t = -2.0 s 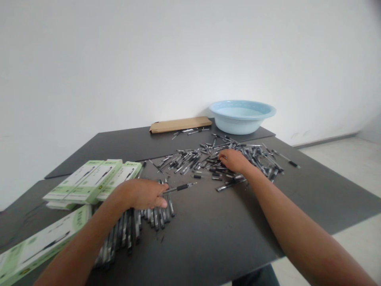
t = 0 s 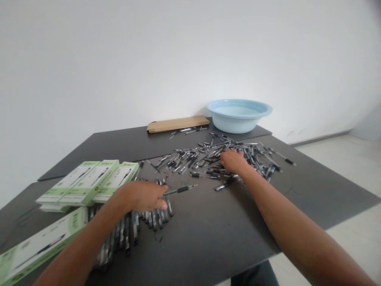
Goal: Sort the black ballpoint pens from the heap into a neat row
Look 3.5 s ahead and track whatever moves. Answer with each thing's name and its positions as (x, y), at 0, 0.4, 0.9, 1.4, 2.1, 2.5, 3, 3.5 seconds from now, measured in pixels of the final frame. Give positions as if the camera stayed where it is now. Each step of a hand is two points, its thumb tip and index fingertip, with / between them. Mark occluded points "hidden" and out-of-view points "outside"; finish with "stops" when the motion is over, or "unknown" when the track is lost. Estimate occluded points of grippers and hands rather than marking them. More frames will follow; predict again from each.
black ballpoint pen: (179, 190) (179, 190) (180, 190) (179, 189) (173, 181) (172, 178) stops
left hand: (164, 206)/(164, 195) (165, 206)/(164, 194) (164, 207)/(164, 195) (164, 206)/(164, 197) (161, 197)/(161, 187) (161, 194)/(161, 186) unknown
right hand: (224, 160)/(223, 161) (227, 161)/(226, 161) (224, 163)/(225, 160) (221, 154)/(220, 154) (206, 155)/(206, 154) (197, 164)/(199, 161) (194, 169)/(195, 167) (192, 170)/(193, 169)

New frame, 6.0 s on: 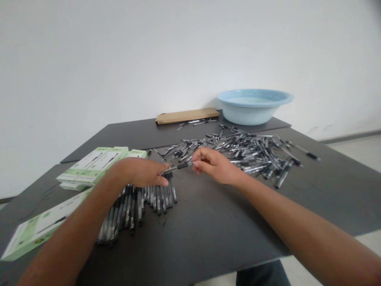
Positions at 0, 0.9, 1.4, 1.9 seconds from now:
right hand: (194, 165)/(195, 164) (194, 165)/(194, 164) (193, 165)/(195, 164) (195, 162)/(195, 156)

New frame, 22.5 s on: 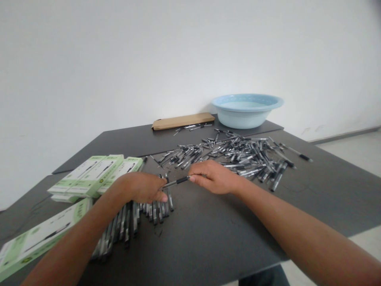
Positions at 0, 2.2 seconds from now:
right hand: (189, 180)/(194, 185) (217, 145)/(212, 141)

